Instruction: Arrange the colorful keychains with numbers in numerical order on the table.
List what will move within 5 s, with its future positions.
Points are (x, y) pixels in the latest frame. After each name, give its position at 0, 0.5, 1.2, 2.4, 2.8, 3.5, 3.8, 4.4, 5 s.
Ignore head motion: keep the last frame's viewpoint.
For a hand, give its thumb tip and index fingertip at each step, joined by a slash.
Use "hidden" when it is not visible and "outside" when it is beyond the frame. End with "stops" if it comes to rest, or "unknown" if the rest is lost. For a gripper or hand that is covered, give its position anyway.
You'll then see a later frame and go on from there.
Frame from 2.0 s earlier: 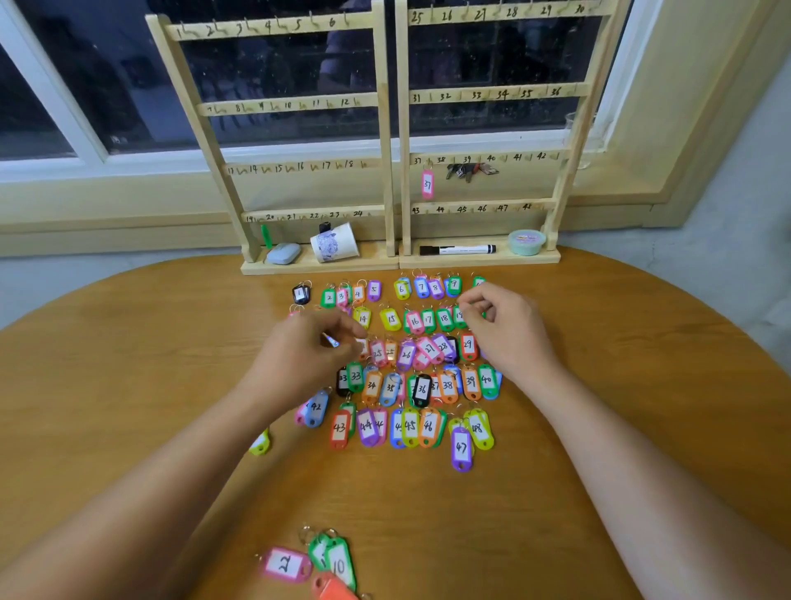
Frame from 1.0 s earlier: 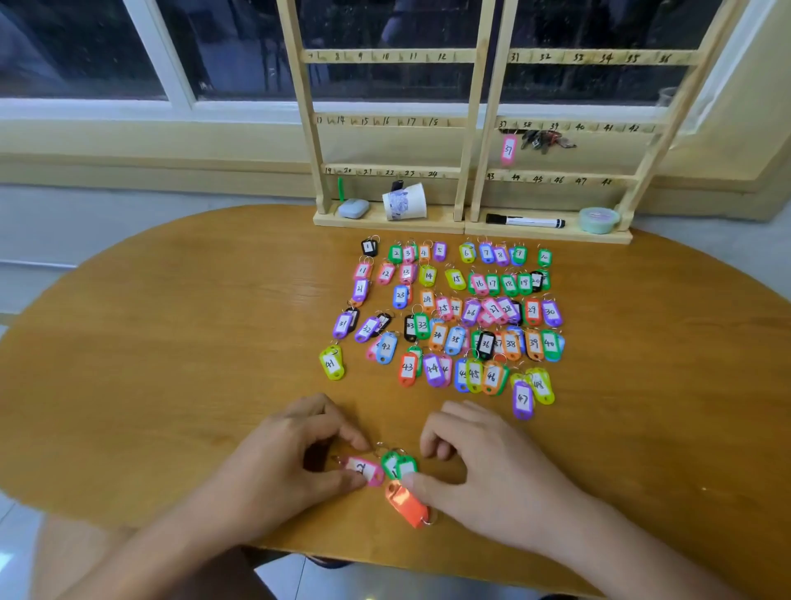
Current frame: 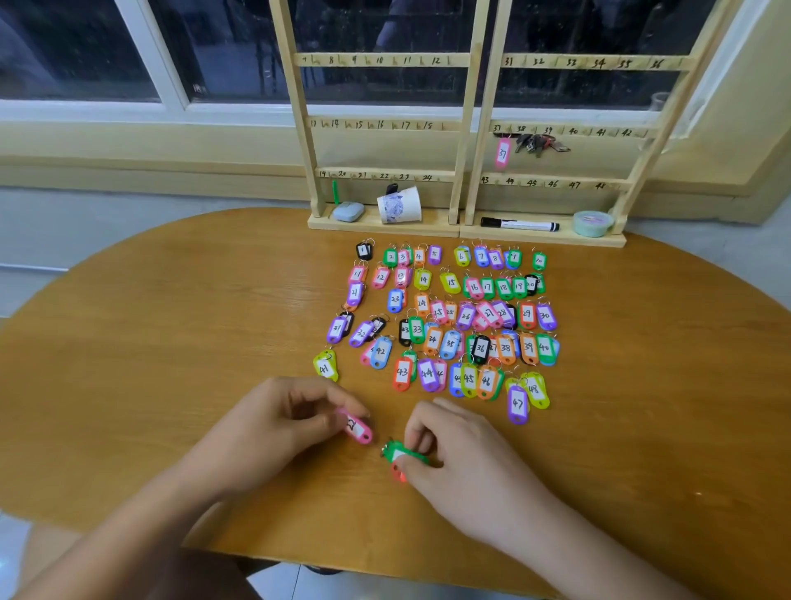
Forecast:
pink keychain number 22: (355, 427) (377, 379) (368, 288) (379, 298) (381, 299) hidden hidden (378, 300) (378, 300)
green keychain number 10: (405, 455) (454, 368) (549, 276) (548, 274) (552, 271) (541, 256) stops
left hand: (344, 416)/(360, 415) (370, 356)/(387, 340) (375, 269)/(366, 270) (367, 290)/(372, 281) (376, 294)/(381, 285) (390, 305)/(398, 297) (396, 320)/(405, 315) (406, 435)/(409, 422) (396, 460)/(404, 452)
right hand: (397, 456)/(419, 451) (450, 369)/(463, 366) (554, 276)/(560, 272) (557, 269)/(560, 271) (563, 269)/(565, 269) (550, 248)/(553, 251) (561, 257)/(560, 256) (519, 341)/(517, 337) (413, 494)/(417, 473)

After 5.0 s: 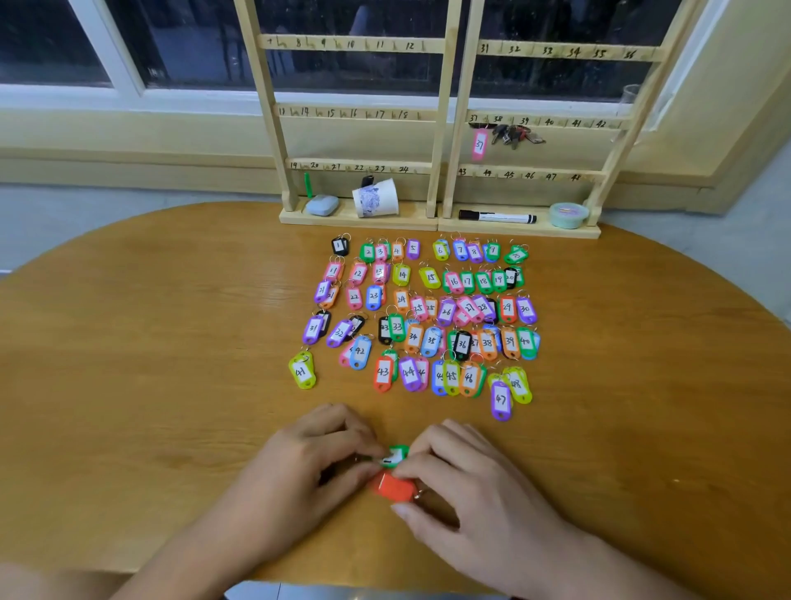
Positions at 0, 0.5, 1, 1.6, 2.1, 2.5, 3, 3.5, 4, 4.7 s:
green keychain number 17: (393, 456) (392, 442) (393, 385) (382, 298) (368, 301) (364, 299) (386, 308) (453, 273) (460, 277) (468, 282)
red-orange keychain number 4: (395, 487) (417, 453) (438, 375) (453, 285) (399, 241) (402, 254) stops
left hand: (379, 465)/(387, 457) (371, 453)/(380, 445) (372, 390)/(379, 387) (369, 299)/(373, 289) (354, 296)/(351, 287) (350, 291)/(349, 286) (374, 301)/(367, 296) (446, 264)/(435, 258) (463, 268)/(452, 264) (330, 237)/(323, 236)
right hand: (398, 501)/(401, 478) (433, 453)/(419, 445) (449, 377)/(437, 367) (466, 284)/(460, 274) (400, 225)/(398, 228) (394, 233)/(389, 237) (496, 245)/(487, 243) (530, 278)/(525, 274) stops

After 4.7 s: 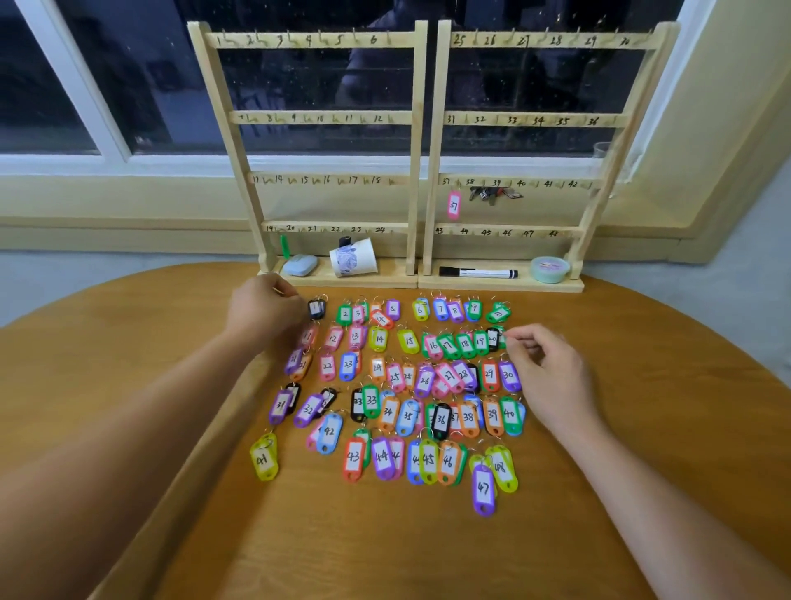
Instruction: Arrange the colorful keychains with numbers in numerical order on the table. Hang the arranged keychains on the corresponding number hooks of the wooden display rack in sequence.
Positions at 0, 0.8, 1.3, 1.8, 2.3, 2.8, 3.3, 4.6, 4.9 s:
black keychain number 1: (316, 309) (314, 306) (309, 311) (349, 352) (328, 337) (243, 296) hidden (181, 32) (190, 36)
black keychain number 1: hidden hidden hidden (360, 356) (346, 356) (301, 313) (259, 240) (236, 21) (243, 27)
left hand: (303, 301)/(296, 300) (321, 313)/(300, 306) (321, 314)/(318, 320) (359, 354)/(354, 353) (344, 340)/(339, 320) (261, 299)/(261, 287) (205, 199)/(217, 205) (220, 28)/(218, 19) (226, 38)/(222, 25)
right hand: (512, 345)/(505, 343) (511, 348)/(505, 348) (487, 335)/(482, 330) (373, 336)/(363, 340) (357, 342)/(352, 334) (300, 300)/(303, 299) (243, 228)/(239, 217) (239, 13)/outside (245, 18)/outside

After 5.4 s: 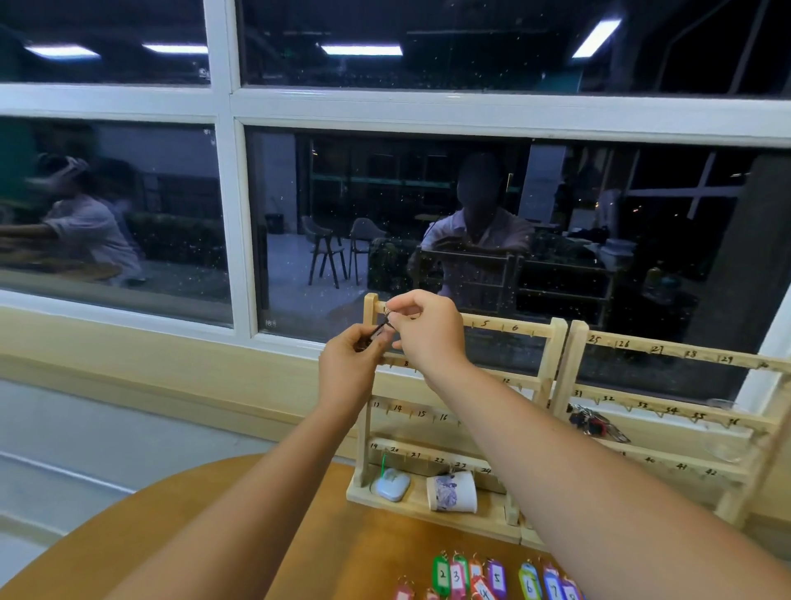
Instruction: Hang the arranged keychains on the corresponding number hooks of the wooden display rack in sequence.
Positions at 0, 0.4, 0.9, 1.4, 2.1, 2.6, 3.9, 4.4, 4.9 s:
black keychain number 1: (368, 336) (374, 336) (382, 336) (389, 335) stops
black keychain number 1: (389, 317) (390, 311) (390, 302) (398, 313) (390, 327) (392, 329) (394, 337) stops
green keychain number 2: (441, 574) (441, 574) (441, 574) (441, 574) (441, 574) (441, 574) (442, 581) (435, 567) (428, 556)
left hand: (386, 332)/(390, 335) (379, 386)/(379, 382) (366, 314)/(377, 318) (384, 296)/(387, 299) (388, 298)/(386, 296) (382, 310)/(382, 307) (451, 554)/(438, 548) (432, 538)/(430, 545) (416, 527)/(421, 529)
right hand: (398, 314)/(389, 306) (400, 325)/(382, 323) (394, 295)/(387, 289) (400, 304)/(398, 297) (396, 325)/(393, 328) (404, 359)/(400, 359) (455, 561)/(455, 561) (461, 557)/(457, 565) (420, 533)/(436, 535)

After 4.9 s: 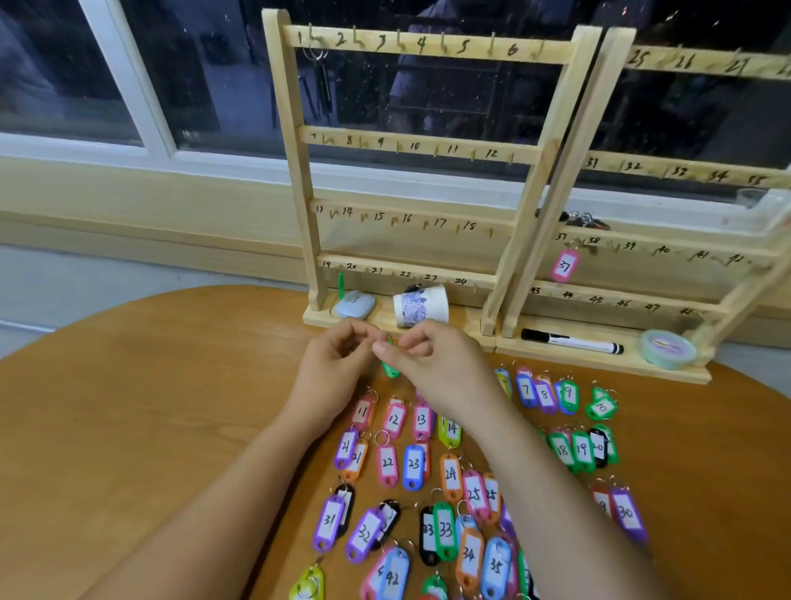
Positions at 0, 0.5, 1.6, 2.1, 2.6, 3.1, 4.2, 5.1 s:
green keychain number 2: (391, 366) (377, 361) (347, 305) (308, 115) (342, 61) (358, 73) (356, 81) (356, 81)
green keychain number 2: hidden (402, 354) (409, 271) (375, 66) (373, 52) (368, 86) hidden hidden
pink keychain number 3: (422, 384) (422, 384) (422, 384) (422, 384) (422, 384) (422, 384) (425, 384) (419, 335)
green keychain number 3: (430, 376) (430, 376) (430, 376) (430, 376) (430, 376) (430, 376) (435, 385) (439, 322)
left hand: (377, 340)/(382, 342) (387, 334)/(385, 340) (351, 277)/(352, 279) (313, 67)/(320, 82) (346, 0)/(350, 17) (352, 2)/(349, 34) (426, 360)/(431, 350) (433, 303)/(433, 315)
right hand: (378, 343)/(399, 345) (402, 349)/(396, 341) (395, 249)/(397, 242) (370, 14)/(363, 7) (371, 51)/(364, 36) (405, 156)/(397, 152) (430, 355)/(423, 343) (441, 309)/(430, 313)

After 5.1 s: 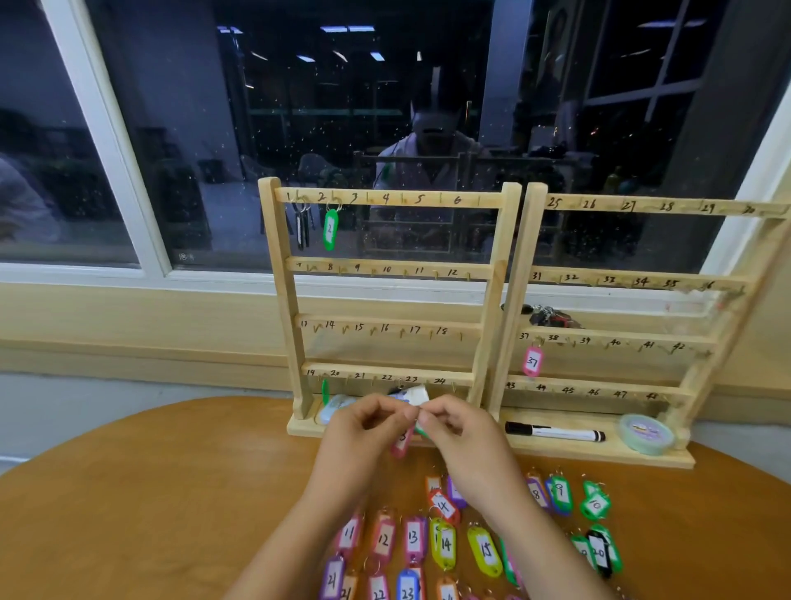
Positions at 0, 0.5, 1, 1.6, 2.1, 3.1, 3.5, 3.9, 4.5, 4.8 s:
red-orange keychain number 4: (442, 505) (442, 505) (442, 505) (442, 505) (442, 505) (442, 505) (442, 505) (443, 507) (439, 498) (445, 471)
pink keychain number 3: (403, 442) (386, 409) (372, 401) (362, 400) (346, 295) (376, 235) stops
green keychain number 3: (420, 428) (407, 343) (378, 196) (371, 217) (366, 233) stops
left hand: (413, 409)/(415, 420) (392, 373)/(397, 376) (379, 365)/(385, 369) (370, 362)/(373, 363) (350, 259)/(352, 264) (361, 188)/(353, 202) (372, 353)/(372, 354) (406, 446)/(411, 447) (427, 473)/(445, 469) (417, 453)/(432, 452)
right hand: (422, 413)/(412, 418) (413, 331)/(407, 334) (388, 182)/(371, 203) (392, 188)/(377, 207) (389, 236)/(385, 210) (452, 403)/(444, 401) (460, 436)/(454, 438) (432, 485)/(443, 487) (439, 489)/(445, 492) (445, 462)/(457, 468)

